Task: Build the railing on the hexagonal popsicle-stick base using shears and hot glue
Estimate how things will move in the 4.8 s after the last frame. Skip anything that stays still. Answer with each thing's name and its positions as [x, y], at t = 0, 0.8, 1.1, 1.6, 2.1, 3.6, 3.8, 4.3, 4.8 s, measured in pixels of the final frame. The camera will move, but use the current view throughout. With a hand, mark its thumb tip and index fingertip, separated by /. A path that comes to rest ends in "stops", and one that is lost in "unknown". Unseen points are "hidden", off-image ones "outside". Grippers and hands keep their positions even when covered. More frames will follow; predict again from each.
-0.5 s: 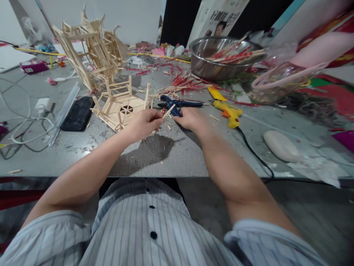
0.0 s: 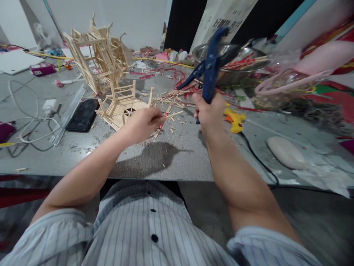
blue shears: [209, 72] [234, 69] [230, 71] [226, 76] [206, 82] [213, 81] [194, 92] [174, 106] [172, 109]
short bare wooden stick: [173, 115] hidden hidden hidden hidden [177, 109] [160, 92] [165, 96] [164, 101]
left hand: [161, 118]/[157, 124] [142, 115]/[143, 117] [141, 115]/[144, 116] [140, 114]/[145, 115] [139, 114]/[145, 115] [167, 117]/[172, 117] [153, 104]/[159, 102] [154, 105]/[160, 104] [154, 108]/[160, 108]
right hand: [192, 91]/[196, 97] [211, 102]/[217, 99] [208, 108]/[214, 101] [206, 96]/[208, 102] [193, 100]/[192, 101] [197, 107]/[187, 94] [182, 112]/[182, 98] [175, 122]/[168, 100] [175, 123]/[166, 103]

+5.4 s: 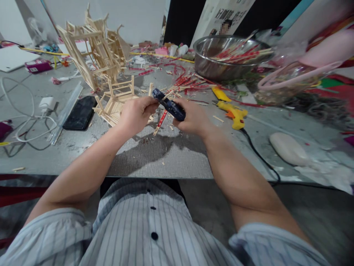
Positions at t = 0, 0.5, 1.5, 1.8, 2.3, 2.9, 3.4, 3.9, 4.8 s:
left hand: [154, 105]/[159, 107] [154, 105]/[160, 105] [156, 106]/[158, 106] [156, 103]/[158, 108] [163, 103]/[159, 112] [165, 102]/[158, 115] [161, 103]/[158, 112] [158, 105]/[158, 112] [167, 102]/[161, 115]
right hand: [174, 121]/[166, 103] [173, 121]/[164, 105] [169, 120]/[168, 115] [169, 120]/[162, 108] [168, 122]/[162, 106] [168, 121]/[162, 106] [168, 120]/[165, 113] [168, 121]/[162, 107] [168, 122]/[163, 109]

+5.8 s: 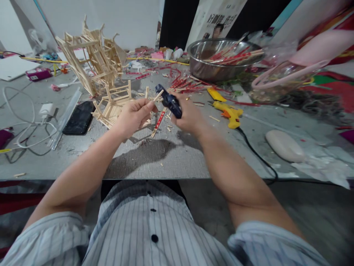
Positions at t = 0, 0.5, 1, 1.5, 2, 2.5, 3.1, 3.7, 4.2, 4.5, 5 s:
blue shears: [171, 103] [180, 111] [190, 112] [190, 112] [190, 112] [190, 112] [181, 113] [182, 113] [173, 106] [168, 109] [168, 105]
short bare wooden stick: [157, 97] [161, 109] [162, 115] [165, 113] [162, 111] [162, 104] [160, 107] [159, 105] [153, 99] [155, 101] [156, 101]
left hand: [155, 103]/[155, 114] [152, 114]/[153, 120] [159, 119]/[155, 124] [163, 116]/[158, 124] [164, 112]/[159, 116] [153, 103]/[151, 108] [155, 111]/[155, 117] [154, 112]/[153, 113] [151, 103]/[150, 108] [153, 104]/[152, 108] [154, 105]/[153, 109]
right hand: [172, 116]/[167, 95] [171, 114]/[182, 110] [163, 109]/[167, 124] [171, 97]/[169, 120] [162, 113]/[163, 106] [165, 105]/[162, 112] [167, 116]/[173, 101] [177, 118]/[181, 112] [167, 116]/[164, 102] [167, 121]/[160, 104] [169, 120]/[160, 101]

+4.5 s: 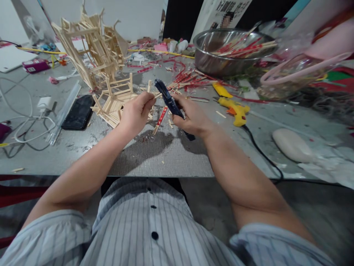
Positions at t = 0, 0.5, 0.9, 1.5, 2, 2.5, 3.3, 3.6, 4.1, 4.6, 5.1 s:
blue shears: [171, 104] [172, 100] [170, 101] [171, 101] [171, 102] [170, 101] [180, 96] [181, 105] [179, 107] [178, 111] [178, 111]
short bare wooden stick: [157, 96] [159, 95] [158, 95] [157, 96] [158, 96] [159, 97] [158, 98] [154, 104] [150, 107] [146, 110] [144, 110]
left hand: [155, 99]/[154, 103] [156, 100]/[155, 104] [156, 100]/[158, 105] [156, 101]/[157, 106] [158, 101]/[158, 106] [157, 101]/[156, 107] [152, 105]/[153, 109] [146, 107]/[146, 109] [139, 115]/[137, 117] [134, 112]/[137, 116] [133, 112]/[136, 117]
right hand: [170, 117]/[162, 99] [171, 116]/[163, 95] [171, 116]/[165, 95] [171, 116]/[167, 99] [171, 115]/[168, 102] [169, 114]/[167, 106] [173, 109]/[184, 100] [173, 113]/[186, 103] [173, 108]/[178, 101] [152, 112]/[148, 107] [142, 113]/[141, 106]

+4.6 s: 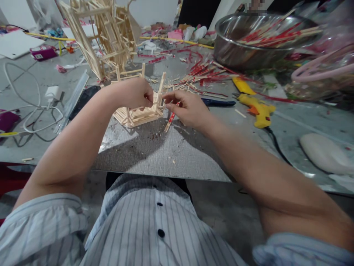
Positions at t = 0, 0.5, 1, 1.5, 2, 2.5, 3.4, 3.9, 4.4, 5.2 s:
blue shears: [207, 103] [207, 103] [207, 103] [207, 103] [207, 103] [207, 103] [207, 103] [207, 103] [204, 105] [253, 60]
short bare wooden stick: [158, 103] [155, 104] [156, 103] [155, 102] [153, 104] [153, 104] [160, 83] [179, 102] [176, 110] [178, 115]
left hand: [145, 106]/[148, 110] [144, 106]/[146, 111] [145, 106]/[146, 110] [147, 107]/[145, 111] [146, 107]/[143, 114] [144, 106]/[143, 113] [164, 84]/[160, 82] [167, 107]/[169, 110] [171, 114]/[169, 120] [173, 117]/[173, 120]
right hand: [164, 106]/[160, 101] [153, 107]/[152, 99] [153, 105]/[157, 97] [154, 104]/[154, 106] [152, 106]/[153, 106] [151, 105]/[156, 108] [165, 98]/[162, 103] [183, 99]/[186, 104] [197, 117]/[207, 119] [217, 102]/[219, 107]

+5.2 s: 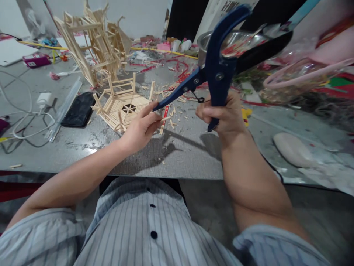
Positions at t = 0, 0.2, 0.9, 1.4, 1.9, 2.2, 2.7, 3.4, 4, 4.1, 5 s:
blue shears: [217, 74] [226, 73] [200, 83] [171, 111] [170, 112] [170, 113] [169, 113] [167, 112] [164, 114] stops
short bare wooden stick: [165, 119] [165, 119] [165, 120] [157, 111] [158, 112] [158, 112] [155, 111] [153, 110] hidden hidden [156, 115]
left hand: [160, 121]/[161, 124] [161, 122]/[162, 125] [163, 123]/[161, 128] [152, 117]/[156, 123] [152, 118]/[155, 124] [152, 117]/[156, 122] [152, 116]/[151, 126] [151, 113]/[152, 121] [156, 112]/[151, 121] [158, 112]/[153, 122] [165, 120]/[153, 127]
right hand: [198, 107]/[200, 111] [203, 110]/[204, 107] [182, 111]/[184, 103] [176, 124]/[168, 106] [174, 124]/[167, 107] [175, 124]/[168, 107] [175, 125]/[167, 110] [173, 125]/[166, 115] [168, 127]/[161, 111] stops

